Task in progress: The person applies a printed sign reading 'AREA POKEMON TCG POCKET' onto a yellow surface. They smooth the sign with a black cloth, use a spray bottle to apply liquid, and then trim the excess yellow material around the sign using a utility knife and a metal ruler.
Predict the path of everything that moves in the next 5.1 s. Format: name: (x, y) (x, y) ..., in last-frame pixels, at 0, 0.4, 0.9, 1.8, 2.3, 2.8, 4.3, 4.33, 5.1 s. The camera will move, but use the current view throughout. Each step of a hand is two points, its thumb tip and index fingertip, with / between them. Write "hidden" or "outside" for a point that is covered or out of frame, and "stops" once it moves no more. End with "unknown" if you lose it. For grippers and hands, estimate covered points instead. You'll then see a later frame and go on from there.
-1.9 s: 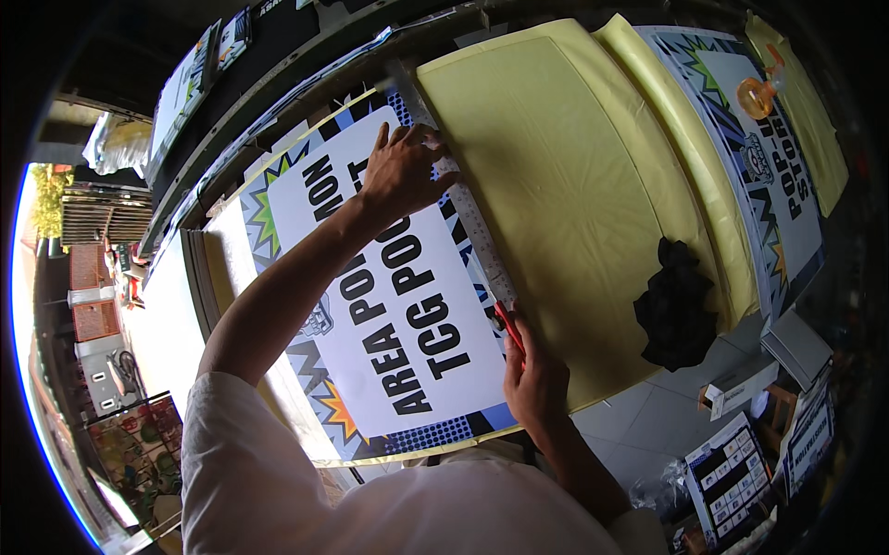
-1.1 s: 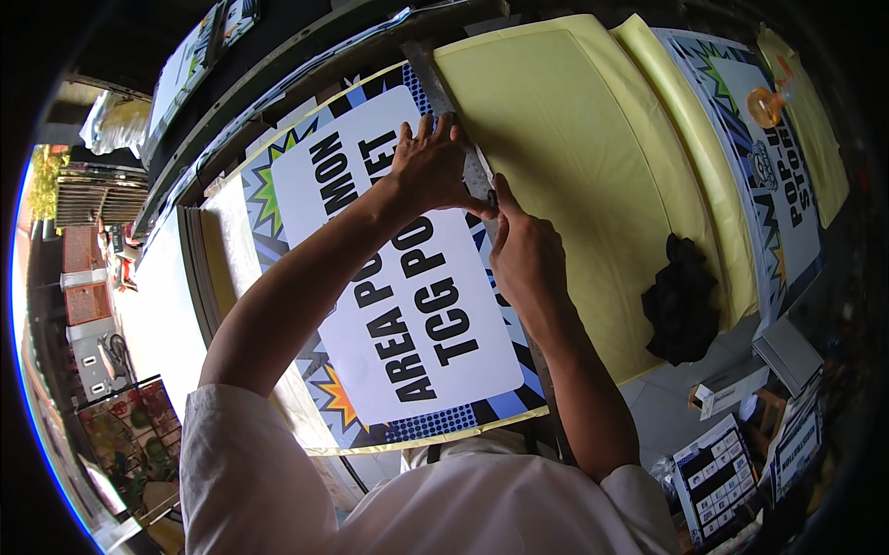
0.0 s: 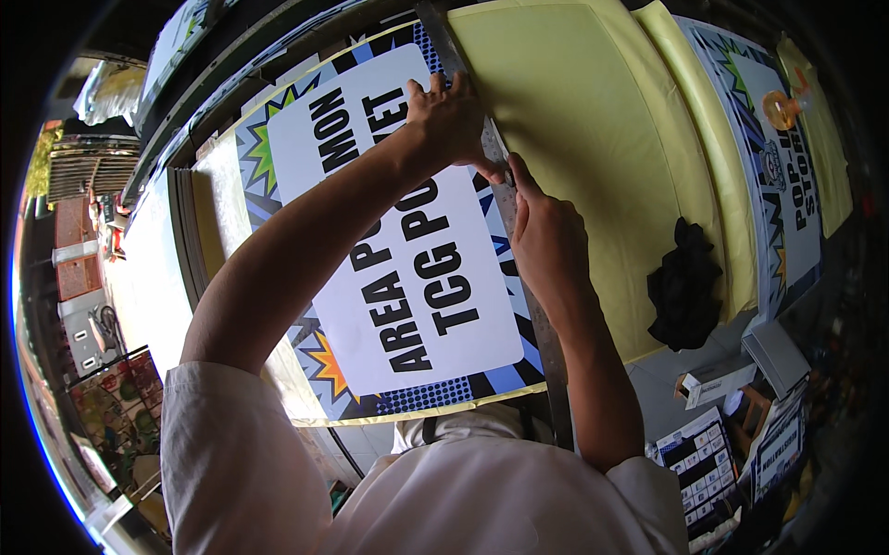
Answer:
red utility knife: (508, 161) (513, 174) (521, 199) (536, 244) (541, 250) (561, 284) (533, 240) stops
long metal ruler: (506, 205) (508, 213) (512, 223) (519, 229) (521, 232) (513, 233) (520, 251) (520, 252) (521, 260)
left hand: (487, 187)/(474, 92) (488, 186)/(475, 95) (487, 185)/(472, 94) (491, 182)/(477, 98) (491, 179)/(480, 91) (490, 178)/(483, 124) (502, 237)/(492, 141) (502, 237)/(492, 141) (505, 239)/(488, 150)
right hand: (519, 205)/(518, 159) (525, 218)/(523, 174) (532, 246)/(533, 198) (543, 283)/(546, 231) (553, 287)/(553, 242) (548, 312)/(579, 278) (538, 278)/(542, 236) (538, 278)/(541, 237) (541, 288)/(542, 243)

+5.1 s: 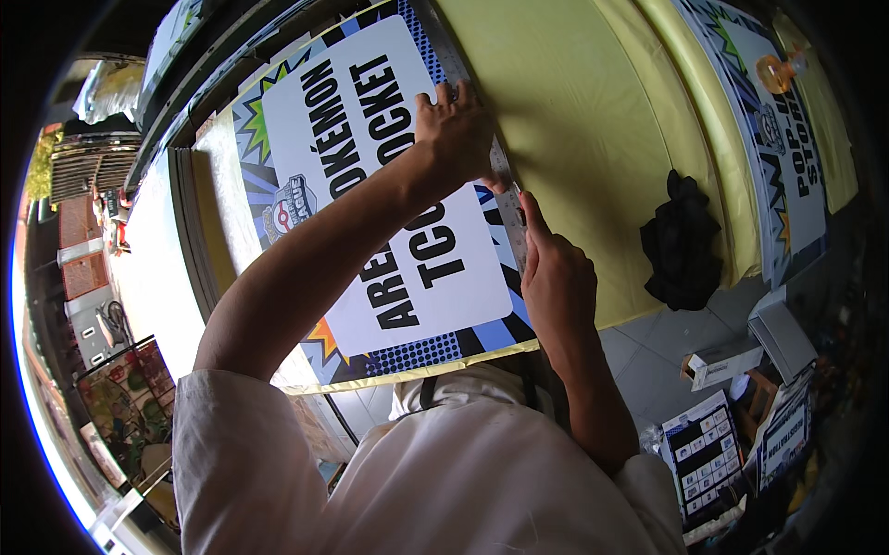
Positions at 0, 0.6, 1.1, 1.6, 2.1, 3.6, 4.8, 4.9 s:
red utility knife: (521, 198) (530, 224) (534, 244) (538, 263) (543, 283) (553, 246) (542, 254) (541, 251)
long metal ruler: (510, 215) (511, 213) (512, 216) (510, 218) (510, 219) (509, 225) (529, 233) (528, 229)
left hand: (492, 194)/(473, 109) (491, 193)/(473, 106) (491, 192)/(476, 100) (489, 193)/(474, 102) (488, 192)/(475, 107) (502, 260)/(490, 156) (516, 254)/(511, 170) (517, 255)/(510, 170)
right hand: (530, 241)/(529, 194) (540, 268)/(537, 222) (540, 289)/(544, 238) (543, 309)/(548, 258) (548, 328)/(553, 278) (552, 284)/(565, 239) (550, 290)/(550, 245) (549, 291)/(549, 245)

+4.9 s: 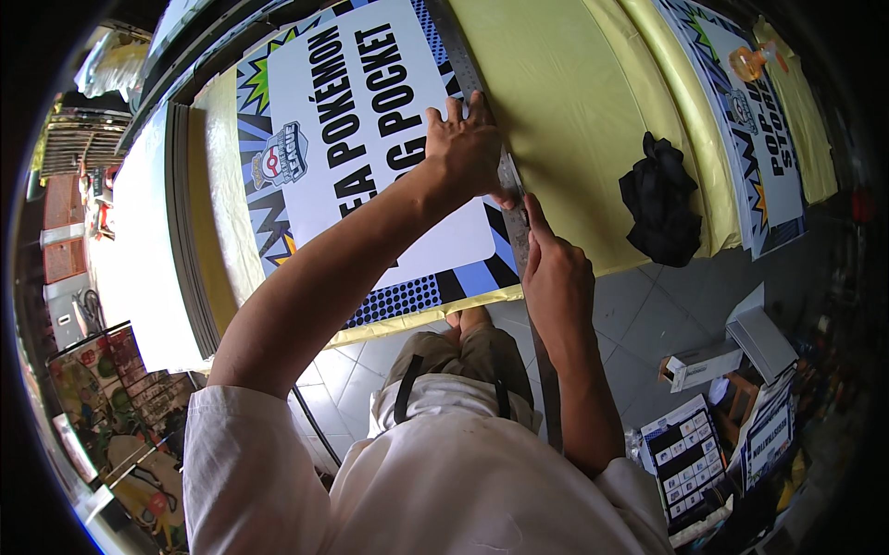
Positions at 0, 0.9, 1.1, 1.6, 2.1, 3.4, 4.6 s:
red utility knife: (524, 198) (520, 174) (515, 173) (516, 197) (524, 224) (531, 267) (540, 254)
long metal ruler: (510, 185) (495, 175) (494, 173) (495, 174) (497, 179) (497, 184) (499, 195)
left hand: (499, 208)/(495, 131) (491, 209)/(479, 131) (493, 212)/(483, 130) (491, 211)/(490, 123) (491, 214)/(489, 114) (489, 207)/(486, 120) (503, 222)/(489, 148)
right hand: (532, 240)/(531, 191) (524, 215)/(529, 171) (519, 212)/(522, 170) (520, 245)/(525, 190) (531, 271)/(534, 220) (533, 315)/(542, 264) (532, 307)/(555, 254)

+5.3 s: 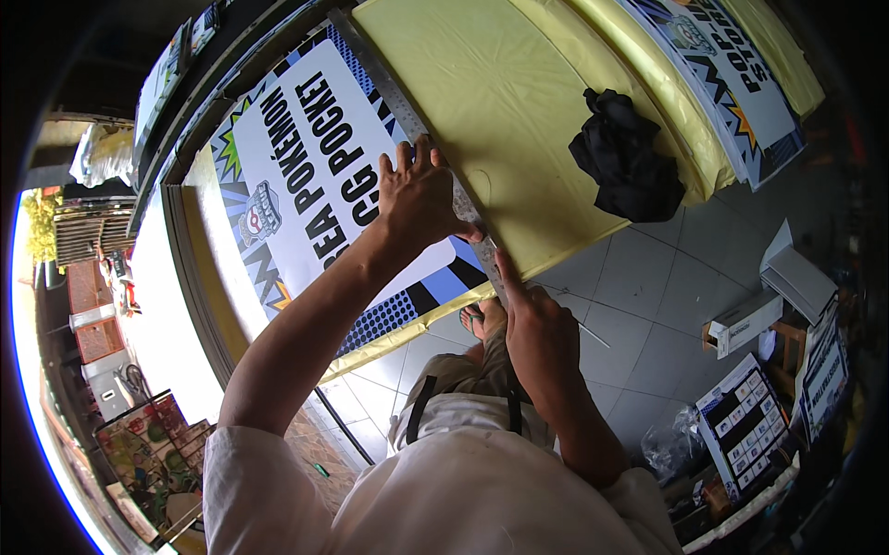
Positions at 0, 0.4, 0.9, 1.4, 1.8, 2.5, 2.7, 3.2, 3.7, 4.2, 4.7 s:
red utility knife: (496, 254) (508, 275) (509, 278) (517, 291) (521, 293) (519, 293) (520, 294) stops
right hand: (512, 309)/(506, 254) (516, 321)/(516, 269) (518, 336)/(520, 278) (529, 341)/(527, 292) (536, 344)/(528, 291) (523, 345)/(525, 290) (526, 341)/(528, 287) (535, 342)/(531, 290) (537, 337)/(532, 293) (540, 330)/(537, 280) (539, 332)/(532, 289)

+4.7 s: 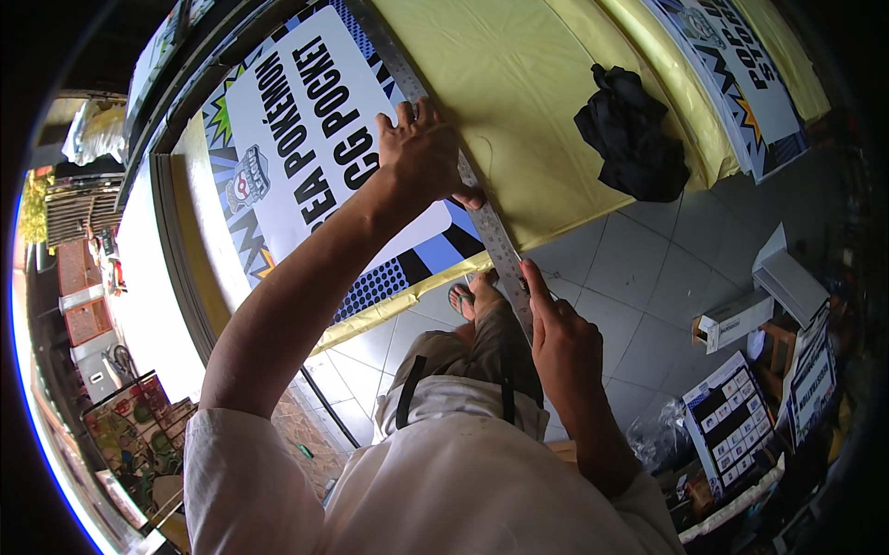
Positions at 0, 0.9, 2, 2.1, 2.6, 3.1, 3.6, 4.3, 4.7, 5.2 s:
red utility knife: (524, 266) (531, 291) (580, 216) (566, 221) (511, 241) (515, 249) (525, 270) (535, 296) (525, 262) (509, 247)
left hand: (472, 210)/(433, 134) (469, 209)/(438, 123) (469, 211)/(436, 120) (467, 210)/(434, 118) (468, 214)/(432, 123) (468, 214)/(437, 130) (468, 210)/(446, 118) (470, 209)/(449, 118) (465, 208)/(442, 117) (464, 211)/(439, 121)
right hand: (535, 309)/(530, 263) (542, 332)/(539, 282) (579, 255)/(586, 207) (571, 261)/(577, 213) (516, 286)/(519, 232) (526, 291)/(520, 242) (535, 312)/(532, 263) (547, 339)/(543, 292) (530, 305)/(536, 251) (515, 303)/(521, 241)

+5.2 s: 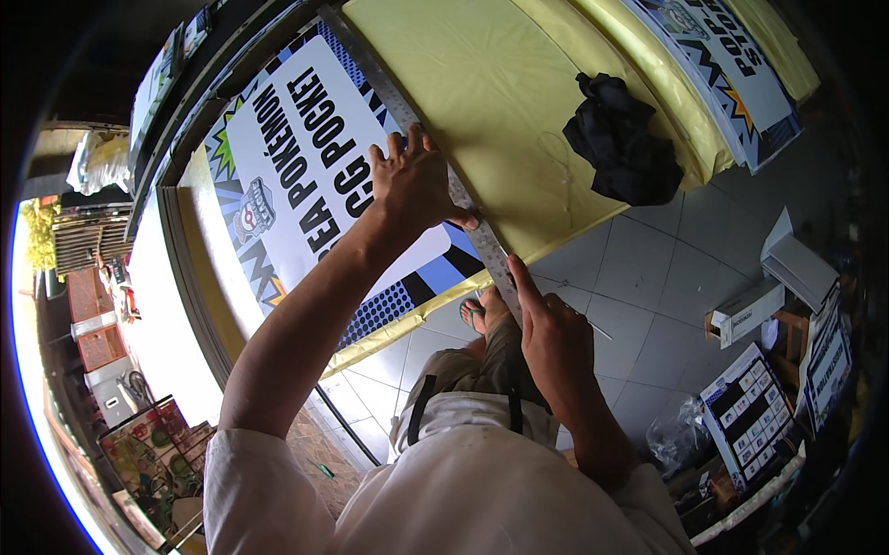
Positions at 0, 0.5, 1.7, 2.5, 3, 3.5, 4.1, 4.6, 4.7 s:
red utility knife: (510, 264) (541, 317) (583, 249) (610, 256) (613, 263) (591, 255) (446, 142) (406, 130) (420, 119)
long metal ruler: (460, 194) (458, 193) (502, 170) (491, 120) (486, 111) (481, 114) (514, 156) stops
'Area Pokémon TCG Pocket' sign: (328, 182) (328, 182) (328, 182) (309, 186) (296, 194) (290, 200) (250, 227) (240, 240) (238, 243)
left hand: (465, 231)/(434, 144) (469, 229)/(438, 142) (478, 205)/(410, 114) (518, 278)/(501, 221) (514, 287)/(499, 227) (476, 292)/(477, 251) (406, 357)/(375, 332) (403, 363)/(368, 343) (403, 363)/(368, 343)
right hand: (520, 317)/(520, 257) (553, 352)/(548, 308) (557, 287)/(602, 224) (583, 283)/(623, 235) (586, 288)/(623, 244) (570, 276)/(610, 236) (419, 173)/(418, 183) (381, 155)/(377, 173) (386, 150)/(386, 160)

